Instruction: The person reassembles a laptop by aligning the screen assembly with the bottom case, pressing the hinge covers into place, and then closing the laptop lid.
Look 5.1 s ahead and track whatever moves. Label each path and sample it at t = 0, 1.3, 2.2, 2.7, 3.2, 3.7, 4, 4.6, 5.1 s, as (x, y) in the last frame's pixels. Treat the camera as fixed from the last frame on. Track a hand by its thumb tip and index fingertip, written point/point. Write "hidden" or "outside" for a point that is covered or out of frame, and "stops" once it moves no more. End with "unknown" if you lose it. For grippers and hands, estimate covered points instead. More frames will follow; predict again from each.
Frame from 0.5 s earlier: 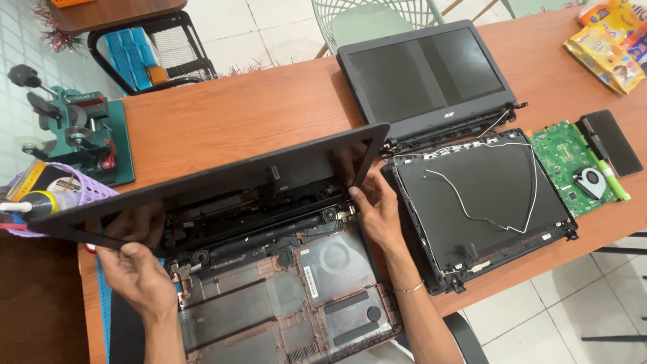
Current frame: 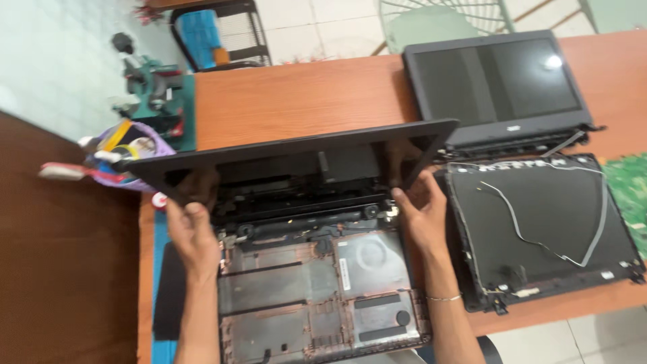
black ASUS laptop: (301, 207) (319, 206) (311, 206) (312, 205) (316, 201) (309, 214) (310, 233) (314, 276) (317, 295)
left hand: (195, 205)/(176, 179) (212, 203)/(195, 178) (177, 189)/(168, 170) (183, 184)/(179, 174) (216, 200)/(211, 191) (195, 199)/(187, 186) (172, 213)/(158, 203) (170, 291)/(156, 287) (179, 347)/(178, 310)
right hand: (395, 191)/(403, 180) (401, 187)/(414, 160) (400, 191)/(415, 161) (399, 189)/(420, 163) (402, 182)/(455, 146) (411, 171)/(451, 144) (425, 188)/(456, 173) (432, 243)/(448, 238) (451, 274)/(446, 239)

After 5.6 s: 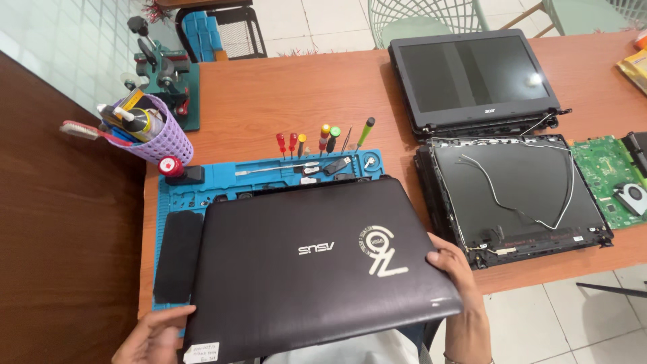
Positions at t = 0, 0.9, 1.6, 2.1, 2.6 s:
black ASUS laptop: (308, 263) (308, 246) (306, 249) (312, 244) (308, 243)
left hand: (177, 326)/(181, 311) (219, 305)/(203, 277) (222, 290)/(201, 294) (233, 275)/(208, 285) (230, 277)/(207, 283)
right hand: (433, 256)/(411, 233) (404, 255)/(402, 230) (399, 254)/(402, 231) (398, 252)/(402, 230) (396, 248)/(403, 227)

